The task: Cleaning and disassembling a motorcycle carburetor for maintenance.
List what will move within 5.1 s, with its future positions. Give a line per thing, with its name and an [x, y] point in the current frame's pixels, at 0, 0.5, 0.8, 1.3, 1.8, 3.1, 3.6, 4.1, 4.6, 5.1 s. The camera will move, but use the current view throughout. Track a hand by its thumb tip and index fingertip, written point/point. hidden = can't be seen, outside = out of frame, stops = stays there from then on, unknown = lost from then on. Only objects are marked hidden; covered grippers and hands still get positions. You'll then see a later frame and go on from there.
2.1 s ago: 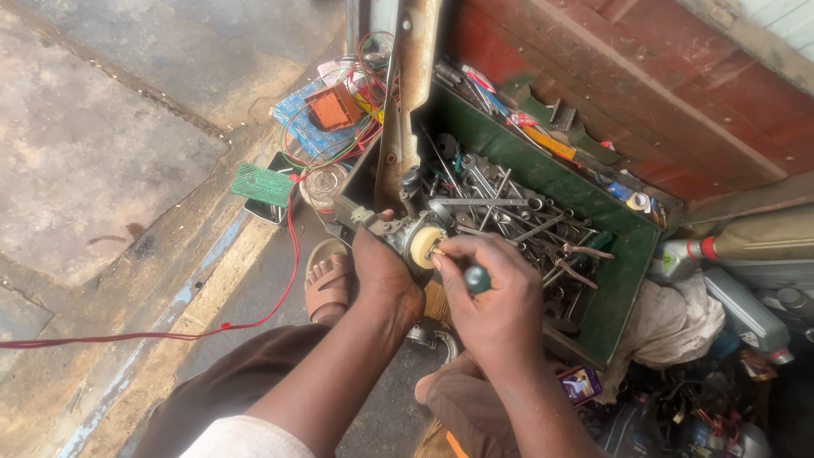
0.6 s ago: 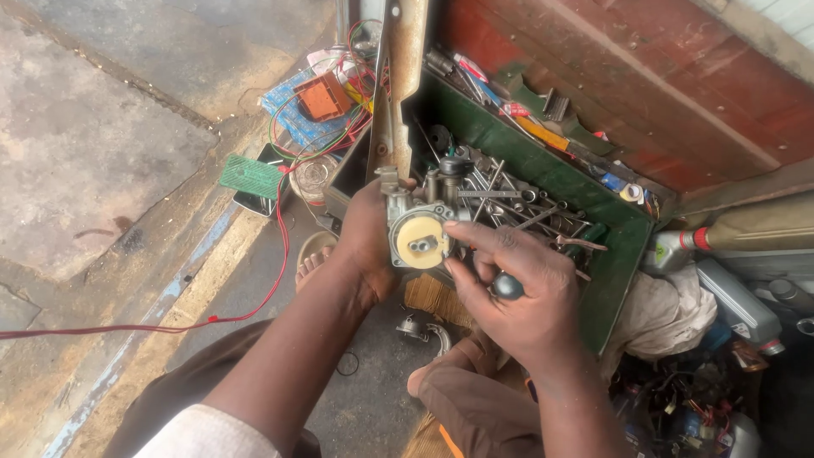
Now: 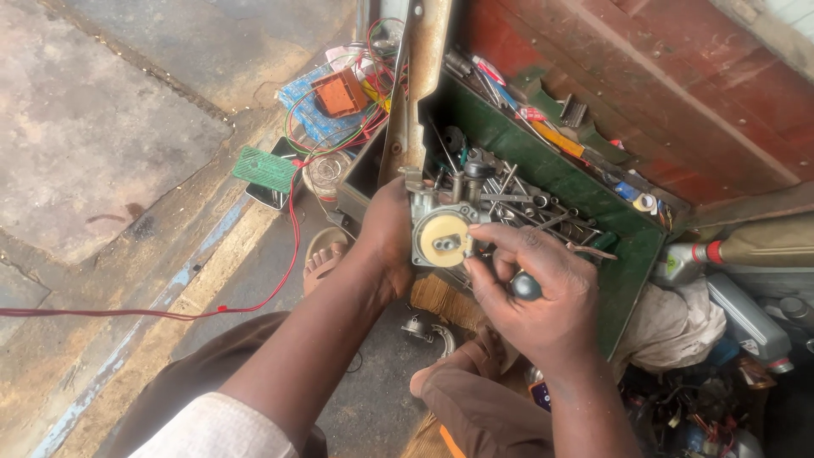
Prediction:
metal carburetor body: [445, 219] [447, 215] [443, 213] [429, 214] [430, 220] [436, 212] [430, 211] [426, 200] [429, 200] [420, 192]
cream plastic carburetor float: [444, 240] [446, 237] [440, 235] [428, 234] [429, 240] [433, 232] [427, 230] [425, 215] [432, 217] [421, 204]
green-handled screwdriver: [525, 288] [524, 282] [523, 277] [524, 270] [532, 278] [536, 274] [526, 275] [541, 253] [521, 250] [520, 243]
left hand: [421, 182]/[448, 194] [423, 177]/[448, 187] [416, 176]/[441, 184] [418, 176]/[448, 187] [420, 179]/[443, 195] [424, 176]/[456, 193] [419, 179]/[456, 195] [398, 160]/[443, 174] [399, 162]/[439, 181] [392, 164]/[434, 172]
right hand: [473, 259]/[480, 225] [473, 256]/[478, 223] [472, 255]/[478, 222] [470, 259]/[475, 218] [469, 265]/[477, 228] [468, 258]/[478, 219] [464, 254]/[472, 217] [472, 242]/[478, 210] [466, 235]/[469, 233] [469, 235]/[472, 236]

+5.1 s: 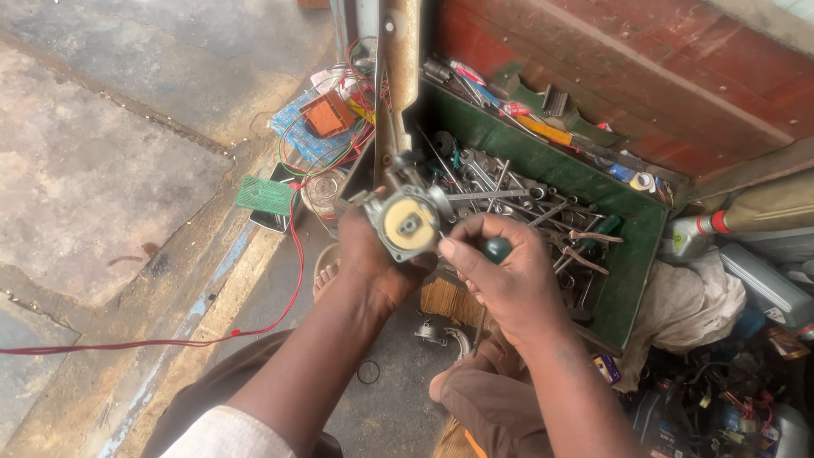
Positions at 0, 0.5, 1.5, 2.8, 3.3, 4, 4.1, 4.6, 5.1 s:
metal carburetor body: [406, 212] [417, 210] [417, 190] [364, 216] [361, 228] [365, 232] [365, 236] [362, 235] [368, 238]
cream plastic carburetor float: [408, 224] [437, 241] [440, 248] hidden hidden hidden hidden hidden hidden
green-handled screwdriver: [496, 252] [441, 322] [433, 314] hidden [406, 352] stops
left hand: [377, 189]/[416, 193] [384, 174]/[398, 179] [381, 161]/[381, 172] [336, 186]/[365, 185] [324, 192]/[357, 193] [329, 200]/[337, 208] [330, 202]/[340, 211] [333, 197]/[360, 204] [335, 199]/[352, 209]
right hand: [451, 249]/[456, 250] [466, 231]/[440, 232] [469, 223]/[436, 230] [403, 304]/[391, 307] [410, 297]/[406, 294] [435, 286]/[434, 279] [437, 287]/[436, 280] [437, 288]/[440, 284] [428, 290]/[433, 285]

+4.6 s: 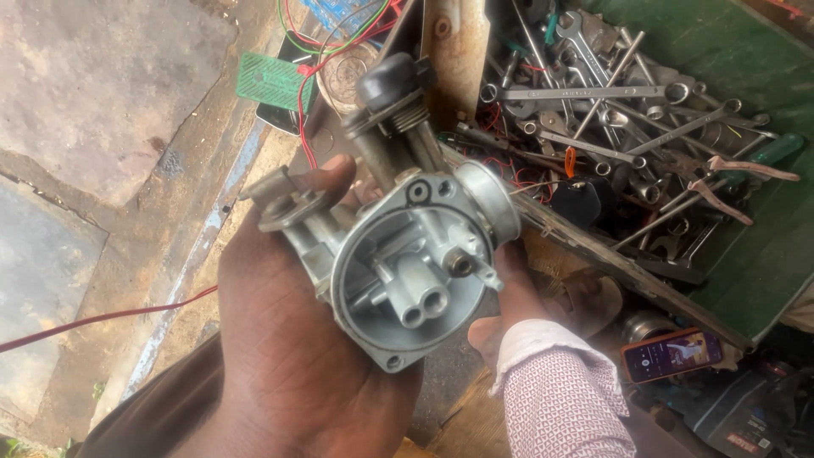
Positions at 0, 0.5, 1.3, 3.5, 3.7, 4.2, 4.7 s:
metal carburetor body: [401, 242] [413, 237] [562, 248] outside outside outside outside
dark grey rag: hidden hidden hidden outside outside outside [679, 411]
left hand: [335, 163]/[399, 166] [344, 160]/[383, 170] [509, 153]/[580, 175] outside outside outside outside
right hand: [497, 230]/[500, 225] [484, 230]/[491, 224] [506, 271]/[499, 246] outside outside outside outside

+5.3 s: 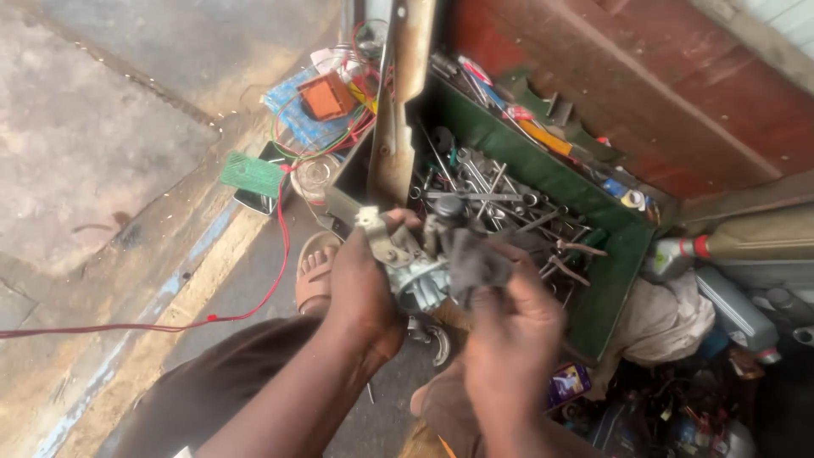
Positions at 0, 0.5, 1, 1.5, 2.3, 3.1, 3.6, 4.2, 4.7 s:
metal carburetor body: [417, 261] [397, 251] [391, 230] [408, 235] [391, 218] [391, 211] [407, 226] [407, 220] [398, 226]
dark grey rag: [478, 265] [436, 301] [415, 232] [437, 313] [532, 269] [434, 263] [418, 276] [410, 262] [399, 277]
left hand: [380, 220]/[405, 223] [380, 207]/[408, 213] [407, 224]/[392, 217] [395, 220]/[399, 214] [349, 184]/[399, 177] [348, 174]/[373, 175] [370, 180]/[387, 175] [359, 188]/[385, 183] [354, 192]/[377, 189]
right hand: [461, 274]/[454, 264] [461, 271]/[463, 254] [368, 319]/[405, 240] [385, 322]/[398, 323] [594, 272]/[558, 257] [406, 294]/[416, 278] [404, 308]/[410, 270] [413, 304]/[424, 237] [389, 316]/[386, 282]

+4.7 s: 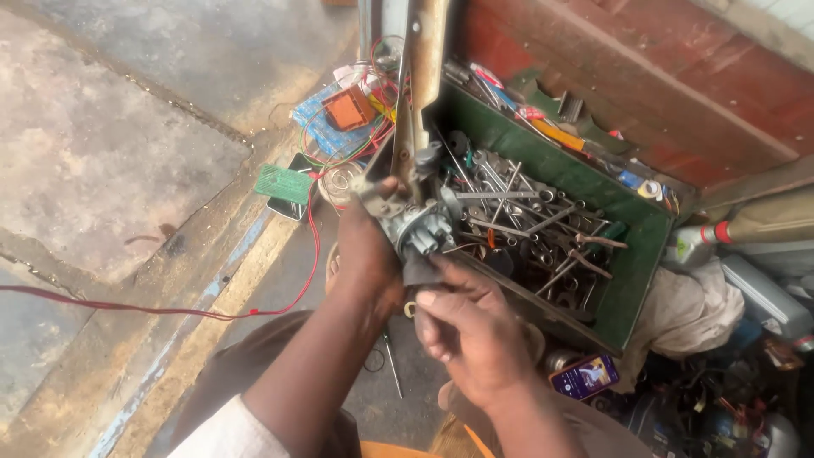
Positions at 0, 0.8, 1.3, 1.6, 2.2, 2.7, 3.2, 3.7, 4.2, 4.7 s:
metal carburetor body: [420, 219] [455, 213] [423, 231] [444, 243] [436, 232] [454, 243] [453, 236] [448, 240] [437, 240] [430, 234]
dark grey rag: [421, 268] [478, 247] [436, 279] [459, 284] [437, 276] [466, 269] [469, 263] [453, 271] [439, 274] [433, 272]
left hand: [377, 187]/[399, 183] [441, 210]/[418, 175] [411, 175]/[433, 171] [420, 176]/[449, 153] [390, 177]/[426, 181] [461, 192]/[453, 180] [424, 193]/[437, 184] [421, 186]/[443, 202] [407, 178]/[433, 194] [403, 186]/[431, 196]
right hand: [415, 306]/[410, 274] [461, 263]/[452, 251] [433, 288]/[430, 293] [454, 297]/[442, 304] [438, 282]/[431, 290] [470, 265]/[464, 268] [482, 242]/[469, 254] [470, 250]/[463, 252] [459, 255]/[452, 256] [447, 257]/[443, 258]

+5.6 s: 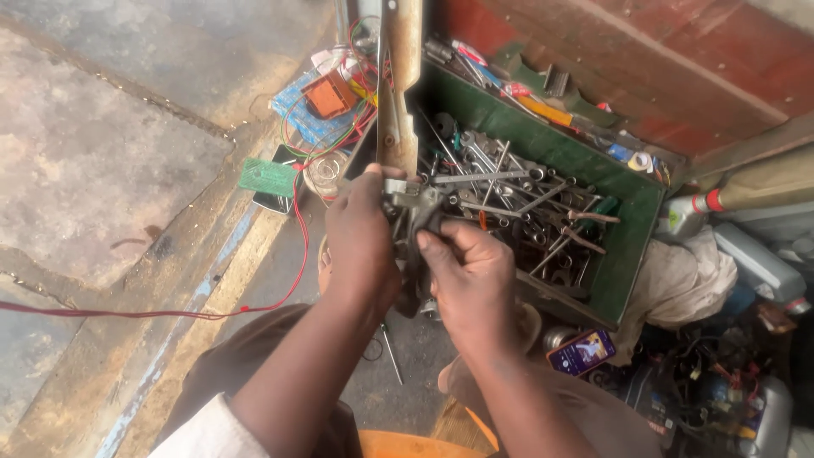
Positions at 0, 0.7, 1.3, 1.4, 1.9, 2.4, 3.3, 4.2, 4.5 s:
metal carburetor body: [410, 214] [418, 212] [412, 207] [416, 208] [425, 196] [425, 204] [411, 213] [406, 217] [418, 225]
dark grey rag: [420, 248] [425, 242] [425, 238] [435, 226] [494, 227] [432, 282] [453, 279] [434, 291] [456, 284]
left hand: [374, 166]/[406, 178] [377, 169]/[406, 177] [369, 163]/[401, 175] [375, 163]/[407, 174] [397, 152]/[439, 173] [398, 166]/[425, 177] [377, 180]/[428, 180] [376, 172]/[418, 186] [405, 177]/[412, 203]
right hand: [424, 235]/[418, 233] [430, 223]/[420, 232] [416, 242]/[413, 239] [431, 234]/[424, 239] [549, 208]/[525, 189] [447, 233]/[450, 214] [524, 228]/[498, 213] [448, 239]/[456, 198] [451, 266]/[435, 235]

